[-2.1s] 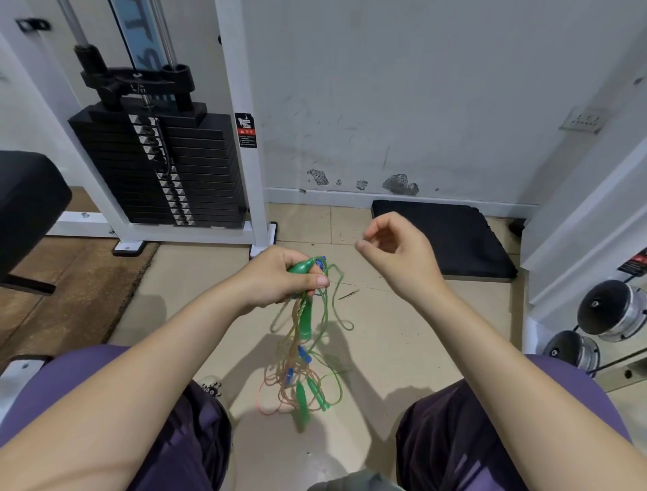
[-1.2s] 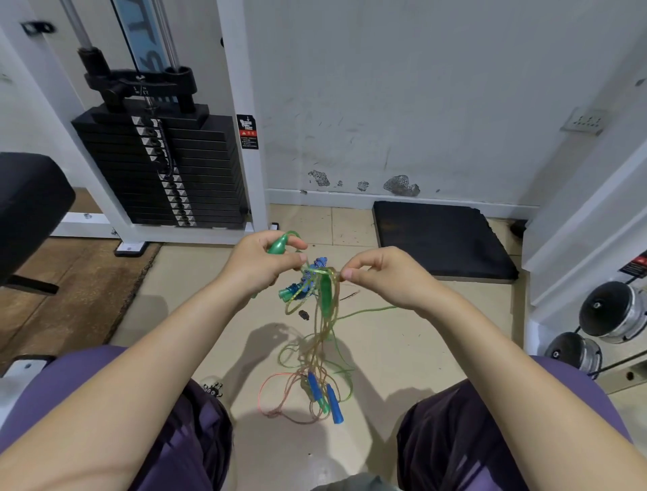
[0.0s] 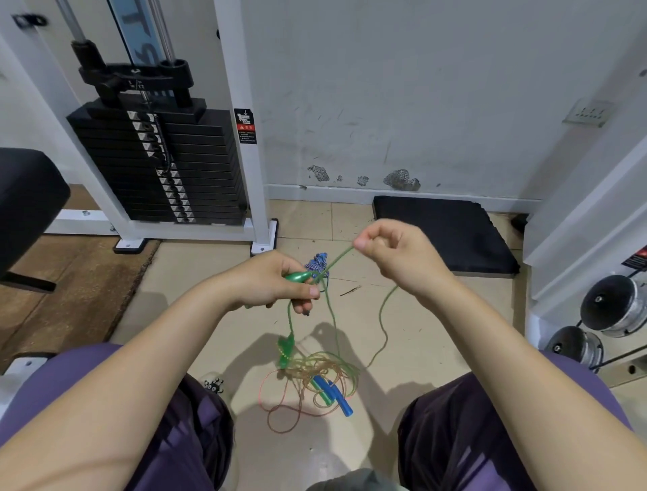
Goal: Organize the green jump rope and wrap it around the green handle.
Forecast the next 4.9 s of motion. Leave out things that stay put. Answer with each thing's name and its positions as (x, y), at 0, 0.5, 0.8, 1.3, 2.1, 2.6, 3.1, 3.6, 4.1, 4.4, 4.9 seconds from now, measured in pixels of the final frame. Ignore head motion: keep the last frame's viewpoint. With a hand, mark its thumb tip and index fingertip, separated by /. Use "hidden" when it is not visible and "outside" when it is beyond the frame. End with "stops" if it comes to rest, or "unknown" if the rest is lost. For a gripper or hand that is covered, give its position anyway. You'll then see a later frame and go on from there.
green jump rope with green handles: (301, 277) (300, 269) (287, 273) (297, 290) (318, 280) (323, 271) (276, 205) (267, 207) (324, 291) (335, 306) (333, 277)
left hand: (320, 292)/(312, 299) (322, 286)/(319, 287) (312, 268)/(304, 277) (325, 295)/(330, 282) (321, 303)/(321, 300) (330, 291)/(322, 293) (287, 212)/(291, 223) (278, 213)/(280, 225) (330, 310)/(311, 311) (345, 309)/(327, 321) (330, 271)/(329, 281)
right hand: (354, 243)/(360, 251) (330, 284)/(338, 284) (357, 242)/(357, 250) (344, 257)/(349, 257) (346, 257)/(348, 259) (351, 245)/(354, 251) (354, 254)/(366, 245) (343, 251)/(352, 250) (328, 282)/(325, 269) (326, 285)/(326, 275) (331, 254)/(344, 254)

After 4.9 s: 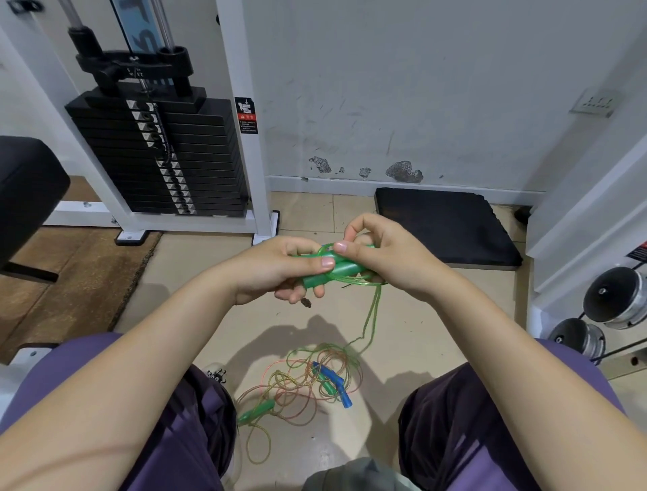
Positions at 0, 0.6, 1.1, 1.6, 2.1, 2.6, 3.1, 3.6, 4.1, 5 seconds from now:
green jump rope with green handles: (336, 267) (329, 219) (307, 224) (344, 279) (336, 275) (334, 277) (327, 249) (315, 256) (329, 247) (306, 234)
left hand: (333, 261)/(332, 271) (317, 224)/(319, 246) (299, 225)/(282, 240) (339, 277)/(330, 286) (339, 269)/(328, 281) (328, 273)/(313, 280) (319, 245)/(314, 259) (310, 254)/(297, 266) (322, 239)/(333, 246) (305, 228)/(285, 243)
right hand: (334, 244)/(347, 244) (345, 219)/(321, 242) (320, 254)/(335, 271) (333, 240)/(347, 257) (326, 239)/(334, 254) (330, 257)/(346, 258) (329, 266)/(326, 252) (327, 266)/(332, 238) (334, 241)/(325, 226) (325, 243)/(343, 260)

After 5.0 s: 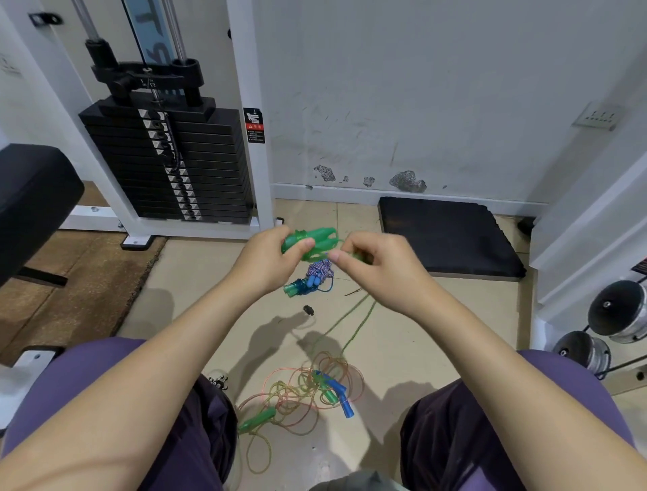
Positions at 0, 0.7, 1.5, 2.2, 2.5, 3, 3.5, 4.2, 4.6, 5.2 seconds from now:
green jump rope with green handles: (312, 243) (350, 289) (306, 214) (306, 209) (311, 210) (326, 265) (343, 289) (338, 294) (339, 289) (318, 216)
left hand: (311, 237)/(291, 251) (345, 291)/(341, 293) (296, 213)/(299, 229) (295, 208)/(299, 221) (299, 207)/(306, 218) (327, 260)/(316, 271) (333, 281)/(332, 295) (350, 279)/(334, 308) (349, 292)/(327, 309) (312, 213)/(307, 244)
right hand: (332, 252)/(348, 270) (341, 258)/(347, 255) (320, 270)/(311, 269) (340, 257)/(331, 278) (328, 265)/(319, 284) (331, 259)/(340, 270) (335, 262)/(353, 271) (330, 258)/(346, 266) (331, 261)/(344, 267) (327, 261)/(328, 262)

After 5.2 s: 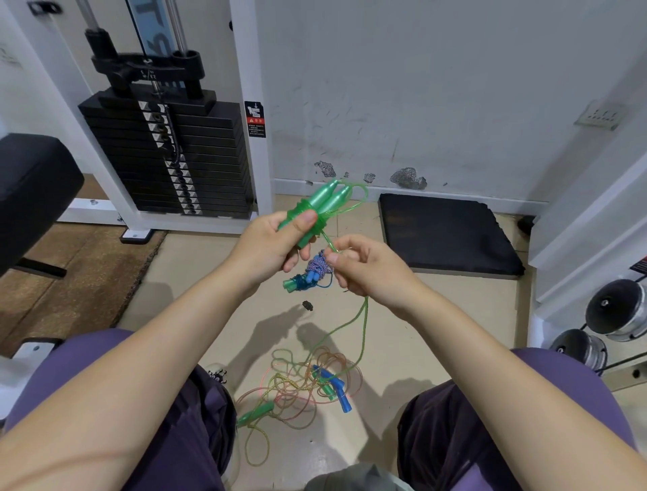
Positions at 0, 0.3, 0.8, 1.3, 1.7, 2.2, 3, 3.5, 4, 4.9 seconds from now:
green jump rope with green handles: (318, 210) (313, 231) (335, 289) (333, 287) (334, 286) (318, 218) (329, 286) (331, 266) (321, 214) (292, 204)
left hand: (313, 207)/(307, 237) (314, 229)/(296, 254) (342, 291)/(317, 304) (338, 289)/(315, 303) (337, 297)/(324, 302) (318, 220)/(313, 242) (334, 289)/(313, 307) (335, 267)/(321, 285) (316, 214)/(317, 241) (290, 200)/(294, 228)
right hand: (327, 255)/(328, 256) (329, 250)/(340, 266) (329, 266)/(331, 270) (332, 262)/(338, 264) (325, 262)/(340, 266) (329, 250)/(325, 239) (331, 265)/(335, 268) (336, 246)/(338, 253) (339, 240)/(345, 221) (322, 253)/(320, 274)

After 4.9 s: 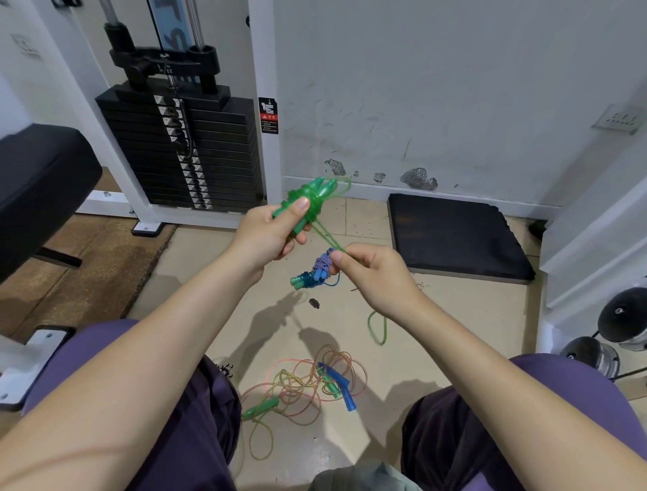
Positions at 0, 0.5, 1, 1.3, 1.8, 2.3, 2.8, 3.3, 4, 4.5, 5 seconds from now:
green jump rope with green handles: (306, 200) (315, 200) (330, 232) (343, 279) (347, 281) (349, 277) (346, 278) (343, 259) (323, 224) (320, 227) (337, 270)
left hand: (304, 197)/(308, 225) (310, 198)/(313, 227) (331, 232)/(316, 252) (346, 283)/(326, 296) (349, 286)/(335, 302) (363, 275)/(344, 293) (360, 287)/(355, 284) (354, 266)/(343, 251) (329, 219)/(322, 219) (327, 220)/(314, 216) (351, 273)/(349, 265)
right hand: (335, 251)/(332, 272) (360, 245)/(353, 255) (349, 245)/(350, 252) (350, 253)/(359, 258) (347, 248)/(353, 260) (347, 246)/(352, 258) (347, 256)/(349, 261) (352, 238)/(345, 251) (351, 255)/(348, 265) (346, 259)/(351, 266) (358, 262)/(357, 263)

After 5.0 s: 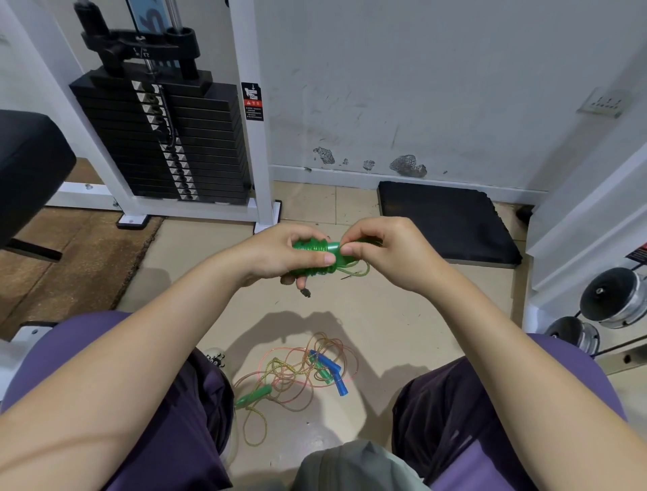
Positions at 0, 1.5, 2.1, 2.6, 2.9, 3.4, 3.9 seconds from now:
left hand: (336, 258)/(335, 251) (324, 239)/(322, 245) (322, 234)/(319, 245) (323, 234)/(321, 243) (329, 245)/(322, 256) (333, 241)/(327, 256) (329, 231)/(325, 242)
right hand: (343, 248)/(342, 249) (347, 252)/(349, 251) (362, 228)/(352, 245) (353, 266)/(352, 262) (358, 254)/(360, 255) (354, 246)/(350, 245) (352, 242)/(349, 245)

